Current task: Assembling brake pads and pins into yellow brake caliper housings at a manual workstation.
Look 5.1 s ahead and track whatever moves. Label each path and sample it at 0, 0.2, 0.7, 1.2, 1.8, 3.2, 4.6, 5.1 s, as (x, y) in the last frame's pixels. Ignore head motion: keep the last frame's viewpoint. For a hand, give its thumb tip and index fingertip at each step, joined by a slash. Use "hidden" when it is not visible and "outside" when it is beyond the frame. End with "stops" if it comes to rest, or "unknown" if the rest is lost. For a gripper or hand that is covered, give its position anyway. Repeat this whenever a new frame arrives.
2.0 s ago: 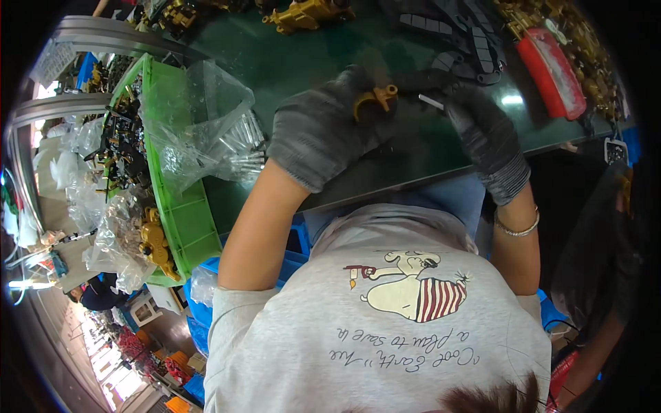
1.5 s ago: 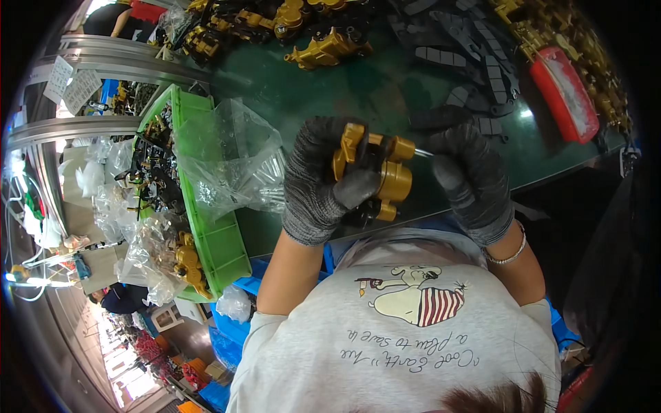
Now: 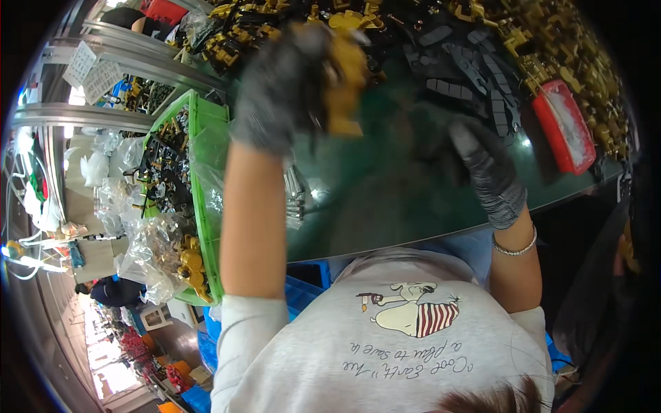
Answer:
yellow brake caliper: (338, 74) (338, 74) (372, 77) (372, 115) (398, 144) (398, 171) (392, 178) (391, 178)
dark grey brake pad: hidden hidden hidden (473, 151) (481, 157) (411, 186) (394, 190) (394, 187)
left hand: (305, 39)/(317, 40) outside (361, 59)/(356, 43) (331, 122)/(345, 96) (396, 164)/(383, 128) (394, 196)/(379, 162) (368, 195)/(365, 167) (369, 209)/(365, 166)
right hand: (450, 146)/(440, 127) (463, 149)/(455, 132) (460, 149)/(454, 122) (497, 146)/(498, 124) (500, 175)/(483, 148) (429, 185)/(436, 165) (475, 113)/(474, 97) (438, 209)/(428, 195)

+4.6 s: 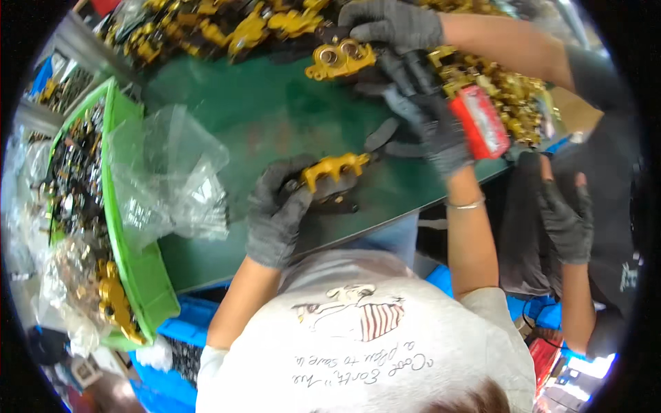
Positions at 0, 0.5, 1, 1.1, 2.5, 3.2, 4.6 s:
yellow brake caliper: (333, 172) (337, 171) (330, 165) (331, 166) (344, 164) (353, 163) (286, 200)
long forked grey brake pad: hidden (347, 203) (350, 199) (347, 199) (337, 185) hidden (285, 210)
left hand: (307, 192)/(301, 165) (314, 204)/(305, 162) (325, 206)/(307, 157) (325, 207)/(307, 156) (341, 201)/(326, 152) (346, 195)/(333, 148) (287, 233)/(272, 190)
right hand: (406, 114)/(403, 102) (380, 198)/(364, 189) (380, 193)/(370, 182) (376, 193)/(368, 183) (360, 174)/(362, 158) (351, 186)/(353, 150) (181, 162)/(171, 147)

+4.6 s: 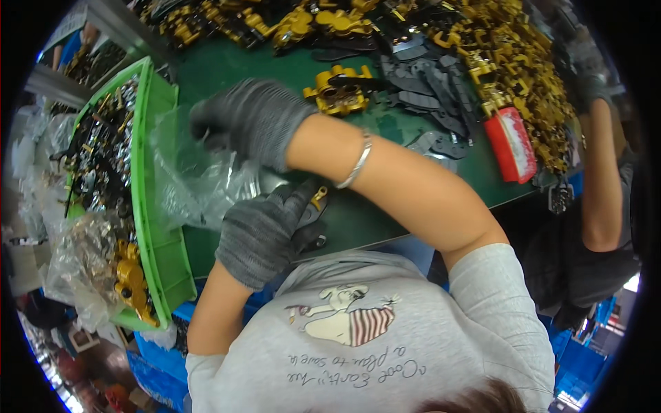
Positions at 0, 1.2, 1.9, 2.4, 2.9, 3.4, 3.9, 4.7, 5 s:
yellow brake caliper: (315, 202) (324, 193) (334, 197) (341, 194) (351, 199) (353, 200) (372, 213) (322, 207) (291, 241)
long forked grey brake pad: (312, 212) (307, 165) (315, 160) (317, 165) (329, 173) (331, 172) (349, 182) hidden hidden
silver metal pin: hidden (382, 133) (394, 163) (380, 170) (354, 168) (353, 169) (367, 177) hidden hidden
left hand: (312, 234)/(301, 190) (299, 175)/(300, 147) (298, 180)/(313, 144) (322, 184)/(308, 143) (339, 190)/(322, 151) (335, 186)/(328, 143) (351, 202)/(343, 146) (314, 200)/(307, 156) (278, 219)/(281, 196)
right hand: (211, 154)/(201, 138) (384, 146)/(370, 120) (396, 175)/(388, 160) (383, 184)/(388, 165) (370, 197)/(375, 174) (370, 207)/(380, 179) (389, 210)/(412, 196) (348, 180)/(329, 177) (373, 205)/(361, 204)

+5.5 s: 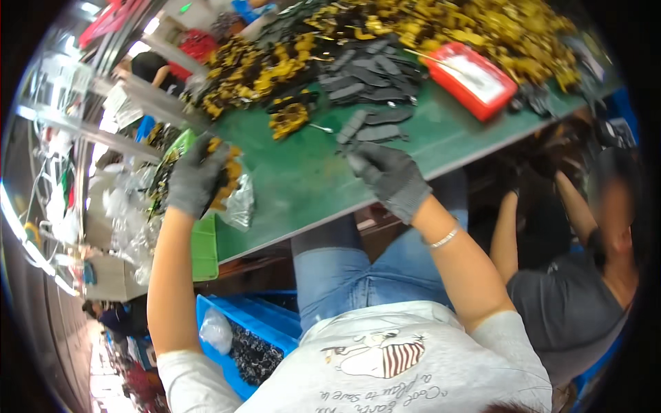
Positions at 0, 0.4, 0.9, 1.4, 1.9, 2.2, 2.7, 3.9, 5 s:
yellow brake caliper: (224, 173) (240, 72) hidden hidden hidden hidden hidden hidden hidden
yellow brake caliper: (290, 116) (290, 116) (290, 116) (298, 154) (291, 183) (288, 172) (298, 168) (316, 181) (298, 181)
long forked grey brake pad: (351, 127) (351, 127) (351, 127) (351, 127) (351, 127) (351, 127) (350, 136) (372, 118) (327, 121)
left hand: (223, 148)/(218, 143) (255, 79)/(241, 67) (294, 105)/(297, 84) (291, 165)/(297, 149) (314, 220)/(318, 210) (296, 203)/(284, 179) (297, 188)/(286, 157) (302, 207)/(303, 193) (300, 183)/(287, 166)
right hand: (350, 161)/(354, 163) (359, 170)/(369, 183) (357, 172)/(366, 175) (413, 30)/(408, 24) (359, 97)/(353, 83) (366, 87)/(362, 77) (370, 127)/(357, 112) (424, 132)/(425, 116) (342, 59)/(350, 62)

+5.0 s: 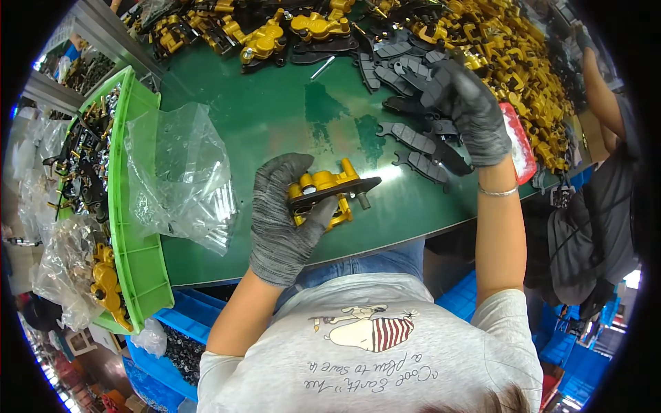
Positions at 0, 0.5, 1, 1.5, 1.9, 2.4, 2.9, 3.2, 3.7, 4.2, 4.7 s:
yellow brake caliper: (326, 195) (329, 194) (314, 211) (313, 202) (337, 193) (349, 190) (351, 189) (354, 188) (330, 181) (334, 179) (339, 175)
dark grey brake pad: (436, 88) (425, 140) (419, 179) (394, 184) (390, 157) (368, 210) (355, 204) (361, 204) (338, 191) (339, 190) (345, 189)
long forked grey brake pad: (411, 137) (411, 137) (411, 137) (411, 137) (411, 137) (411, 137) (411, 137) (411, 137) (399, 135) (418, 184) (341, 217)
left hand: (330, 200)/(312, 170) (326, 197)/(314, 173) (321, 182)/(315, 159) (331, 234)/(279, 171) (326, 218)/(312, 156) (345, 221)/(319, 172) (341, 212)/(319, 174) (342, 211)/(325, 174) (320, 206)/(304, 171) (331, 217)/(303, 161) (343, 226)/(315, 169)
right hand: (455, 79)/(436, 73) (459, 134)/(429, 102) (442, 177)/(429, 142) (416, 180)/(407, 151) (426, 148)/(411, 127) (401, 204)/(396, 198) (381, 203)/(386, 195) (381, 210)/(391, 188) (425, 145)/(428, 124) (426, 172)/(429, 154) (361, 251)/(362, 210)

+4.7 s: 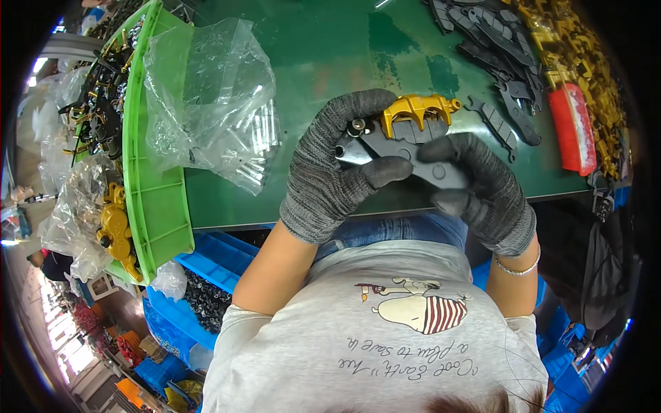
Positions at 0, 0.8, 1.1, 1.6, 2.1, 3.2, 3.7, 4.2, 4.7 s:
silver metal pin: (381, 3) (381, 3) (381, 3) (381, 3) (385, 4) (398, 149) (388, 152) (381, 158) (362, 99)
yellow brake caliper: (411, 114) (411, 117) (417, 110) (426, 110) (371, 121) (399, 188) (397, 195) (386, 200) (379, 144)
long forked grey brake pad: (418, 163) (406, 140) (412, 134) (419, 130) hidden (371, 156) (369, 161) hidden hidden
left hand: (410, 176)/(382, 102) (405, 169)/(382, 101) (411, 158)/(403, 87) (440, 152)/(405, 99) (396, 137)/(368, 69) (391, 192)/(374, 116) (389, 187)/(384, 122) (385, 173)/(391, 147) (377, 115)/(372, 102)
right hand: (428, 210)/(433, 160) (442, 143)/(446, 116) (439, 139)/(444, 109) (440, 128)/(453, 76) (406, 2)/outside (435, 179)/(447, 164) (422, 191)/(432, 175) (420, 197)/(421, 185) (415, 168)/(413, 119)

